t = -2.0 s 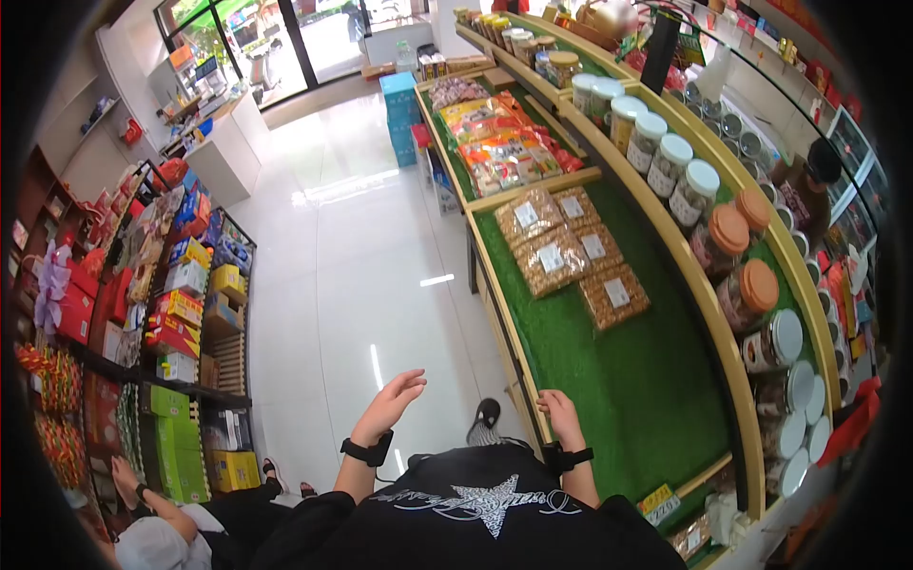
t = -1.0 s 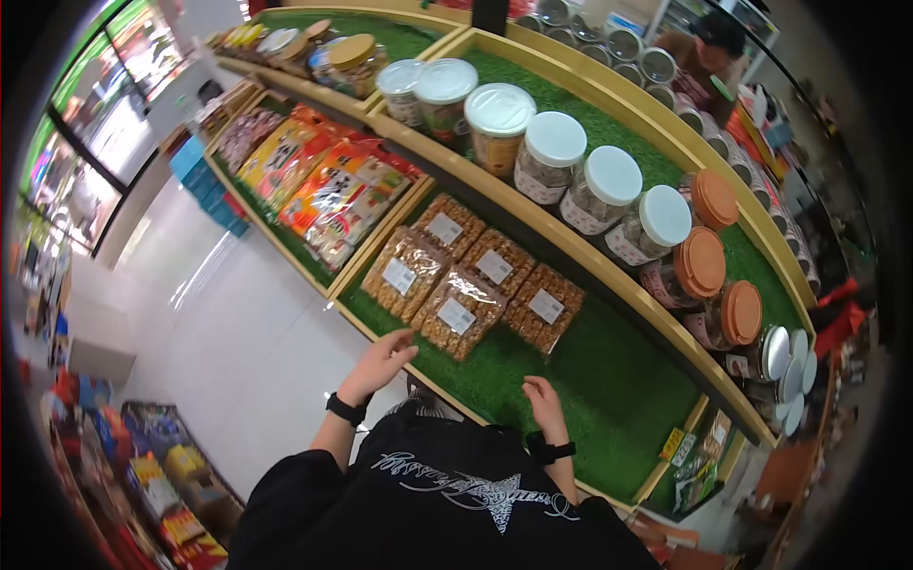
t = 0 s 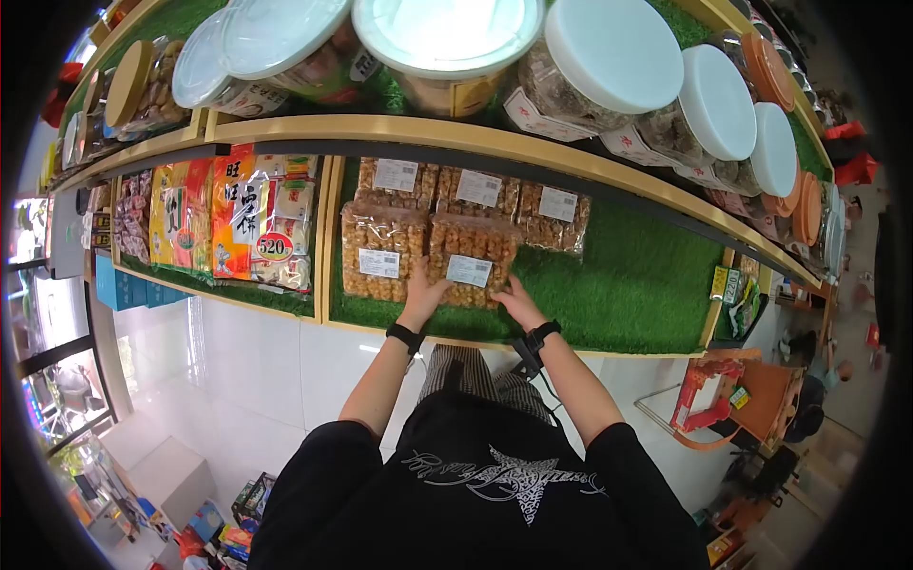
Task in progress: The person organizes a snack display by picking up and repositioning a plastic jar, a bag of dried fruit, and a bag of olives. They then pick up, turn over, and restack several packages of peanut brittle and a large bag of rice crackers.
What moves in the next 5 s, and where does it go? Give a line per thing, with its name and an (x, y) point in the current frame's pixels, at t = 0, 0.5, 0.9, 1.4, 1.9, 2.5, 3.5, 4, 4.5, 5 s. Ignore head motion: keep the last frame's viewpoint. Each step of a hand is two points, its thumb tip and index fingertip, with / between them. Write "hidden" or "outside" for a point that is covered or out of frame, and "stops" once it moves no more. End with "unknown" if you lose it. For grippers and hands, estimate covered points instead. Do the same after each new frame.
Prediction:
clear package of golden brittle: (469, 261) (554, 307) (705, 396) (732, 458) (764, 438) (792, 374) (785, 313) (773, 281) (744, 245) (739, 241)
left hand: (447, 280)/(424, 252) (520, 316)/(519, 278) (680, 417)/(713, 380) (705, 473)/(736, 440) (740, 444)/(766, 415) (777, 381)/(794, 348) (782, 336)/(779, 305) (777, 290)/(764, 267) (751, 250)/(733, 235) (744, 249)/(728, 239)
right hand: (491, 290)/(510, 270) (564, 348)/(570, 318) (665, 436)/(672, 412) (699, 485)/(714, 470) (738, 465)/(747, 458) (775, 403)/(780, 396) (785, 333)/(784, 314) (777, 298)/(770, 285) (748, 259)/(745, 249) (742, 263)/(740, 251)

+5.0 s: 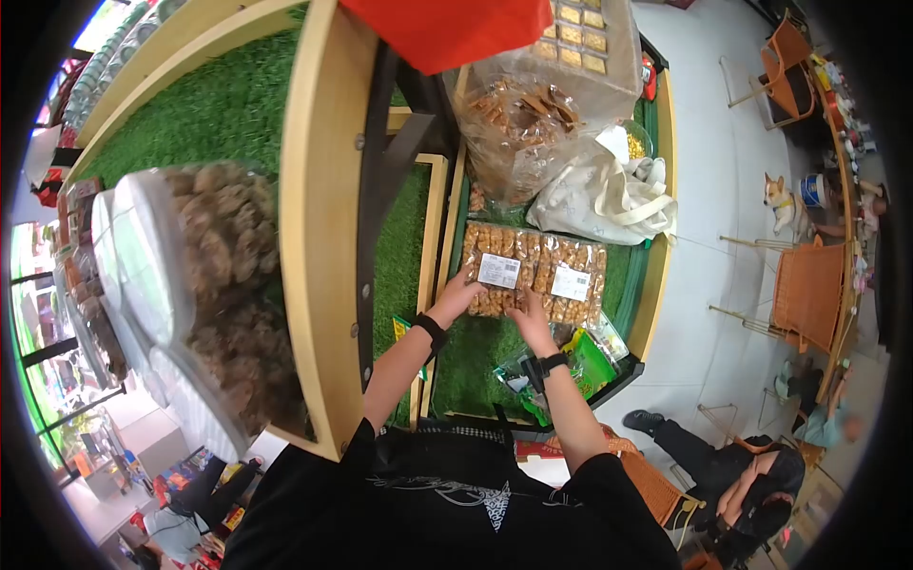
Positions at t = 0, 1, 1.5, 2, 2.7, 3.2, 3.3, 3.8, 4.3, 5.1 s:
clear package of golden brittle: (157, 298) (157, 298) (157, 298) (157, 298) (157, 298) (157, 298) (157, 298) (157, 298) (157, 298) (164, 315)
left hand: (485, 288)/(471, 268) (354, 453)/(361, 431) (264, 508)/(264, 492) (269, 539)/(270, 528) (187, 477)/(189, 466) (163, 428)/(166, 418) (154, 413)/(157, 403) (122, 355)/(126, 346) (139, 306)/(146, 296) (148, 329)/(153, 308)
right hand: (508, 310)/(526, 285) (438, 431)/(435, 417) (324, 482)/(325, 471) (269, 492)/(270, 484) (201, 406)/(205, 399) (187, 387)/(192, 380) (187, 378)/(192, 372) (145, 353)/(150, 346) (152, 323)/(165, 316) (170, 338)/(188, 327)

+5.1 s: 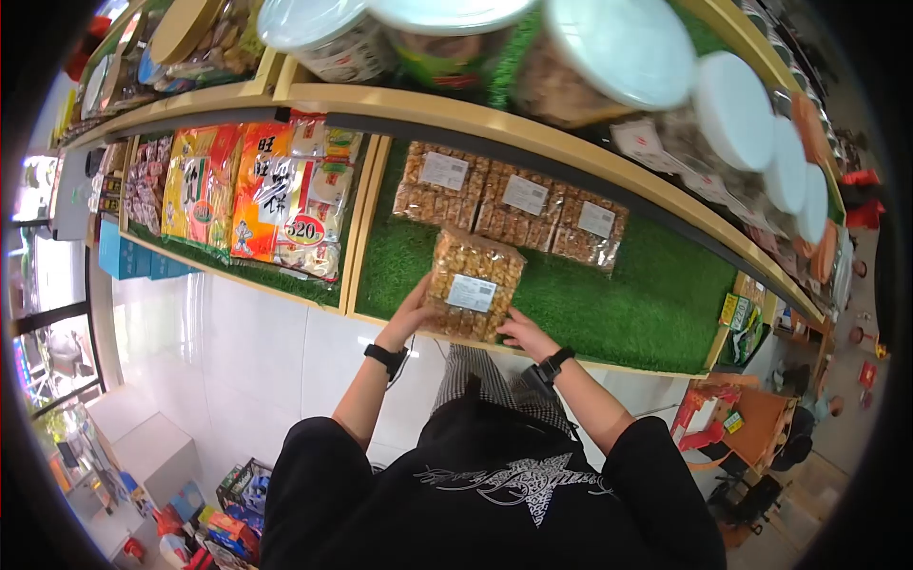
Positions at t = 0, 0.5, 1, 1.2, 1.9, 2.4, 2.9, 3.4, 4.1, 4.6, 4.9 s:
clear package of golden brittle: (472, 286) (647, 371) (707, 460) (713, 467) (766, 428) (778, 379) (785, 351) (746, 340) (737, 323) (735, 331) (735, 331)
left hand: (439, 313)/(435, 272) (602, 398)/(621, 356) (686, 478)/(708, 441) (696, 485)/(720, 448) (757, 432)/(772, 404) (769, 396)/(780, 363) (785, 373)/(777, 345) (749, 344)/(737, 330) (744, 341)/(731, 333) (732, 400)/(728, 393) (665, 477)/(664, 473)
right hand: (499, 326)/(511, 307) (640, 419)/(647, 389) (678, 493)/(694, 477) (681, 498)/(698, 484) (745, 457)/(752, 447) (764, 410)/(768, 396) (782, 370)/(782, 356) (754, 352)/(747, 348) (737, 335)/(733, 326) (734, 371)/(729, 369) (715, 399)/(711, 397)

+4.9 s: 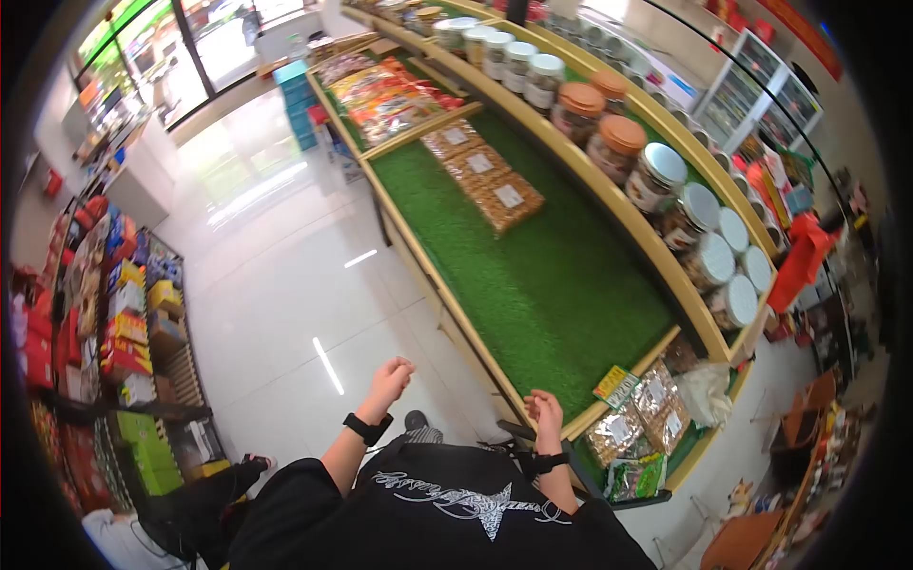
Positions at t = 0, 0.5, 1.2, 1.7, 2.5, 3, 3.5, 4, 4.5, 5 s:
clear package of golden brittle: (452, 140) (452, 140) (452, 140) (452, 140) (452, 140) (443, 145) (407, 178) (409, 169) (448, 224) (447, 369)
left hand: (413, 369)/(416, 372) (286, 388)/(292, 386) (312, 229)/(316, 230) (365, 169)/(368, 172) (422, 122)/(423, 129) (434, 136)/(435, 138) (390, 175)/(388, 179) (388, 158)/(393, 165) (426, 207)/(434, 219) (430, 324)/(465, 333)
right hand: (539, 399)/(534, 394) (447, 345)/(441, 342) (451, 212)/(446, 213) (468, 217)/(464, 218) (442, 145)/(444, 155) (445, 150)/(454, 164) (402, 184)/(410, 201) (411, 188)/(420, 198) (431, 254)/(454, 261) (379, 393)/(411, 420)

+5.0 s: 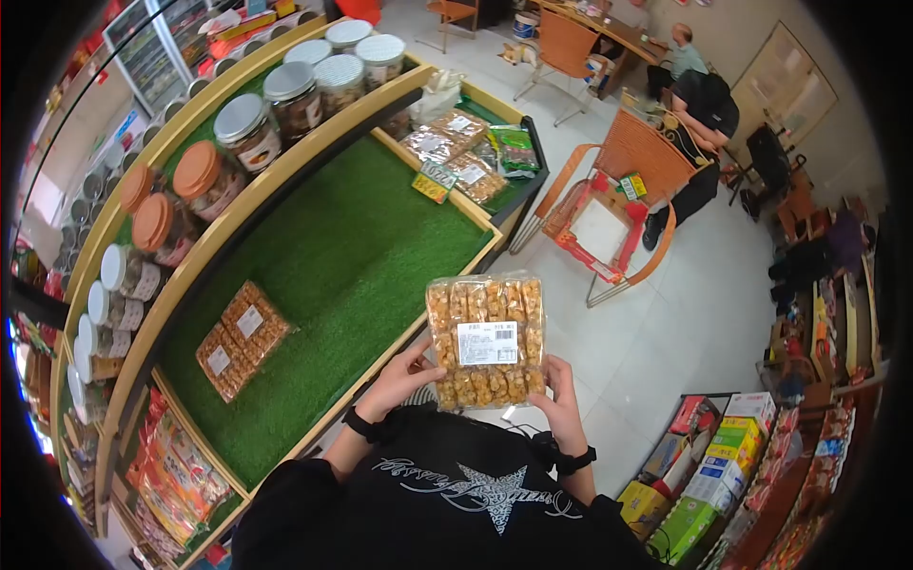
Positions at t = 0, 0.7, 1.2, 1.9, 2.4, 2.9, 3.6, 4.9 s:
clear package of golden brittle: (486, 341) (521, 191) (489, 159) (496, 122) (485, 126) (457, 122) stops
left hand: (444, 372)/(436, 336) (485, 209)/(474, 190) (466, 176)/(449, 166) (503, 131)/(479, 135) (487, 127)/(475, 135) (465, 126)/(450, 132) (468, 127)/(461, 137) (480, 442)/(457, 450)
right hand: (530, 397)/(544, 358) (565, 236)/(573, 212) (535, 176)/(533, 163) (533, 120)/(522, 115) (512, 121)/(505, 122) (482, 120)/(477, 118) (496, 137)/(491, 126) (422, 338)/(412, 341)

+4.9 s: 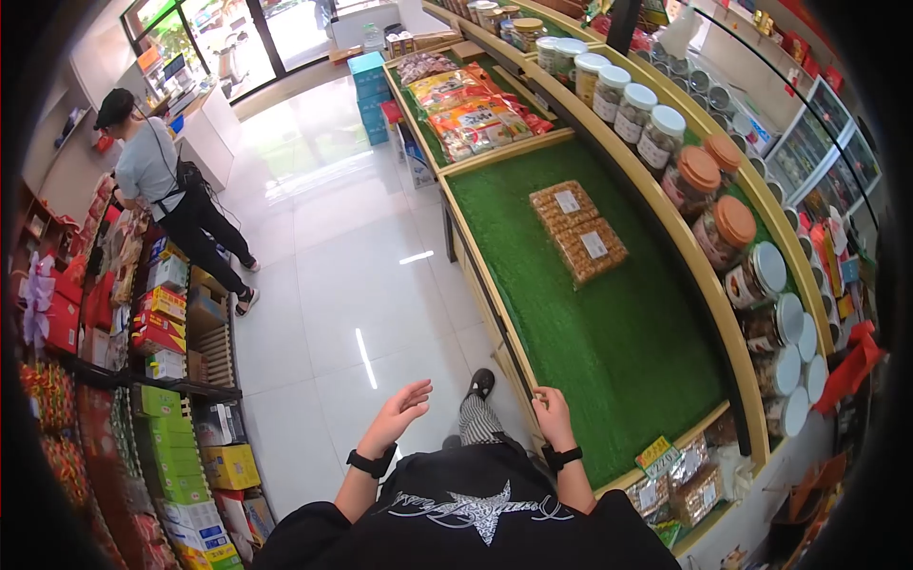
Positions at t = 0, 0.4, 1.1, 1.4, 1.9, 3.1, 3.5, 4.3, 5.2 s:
clear package of golden brittle: (564, 207) (564, 207) (564, 207) (564, 207) (564, 207) (511, 230) (517, 221) (559, 387) (557, 552)
left hand: (426, 406)/(427, 382) (419, 291)/(418, 276) (475, 202)/(475, 205) (499, 170)/(498, 172) (530, 186)/(532, 190) (490, 214)/(489, 222) (493, 212)/(486, 213) (523, 347)/(544, 348) (548, 511)/(572, 511)
right hand: (536, 402)/(537, 392) (542, 309)/(543, 300) (550, 274)/(554, 269) (546, 242)/(553, 240) (548, 228)/(560, 236) (499, 257)/(511, 270) (518, 245)/(522, 257) (498, 426)/(528, 439) (487, 560)/outside

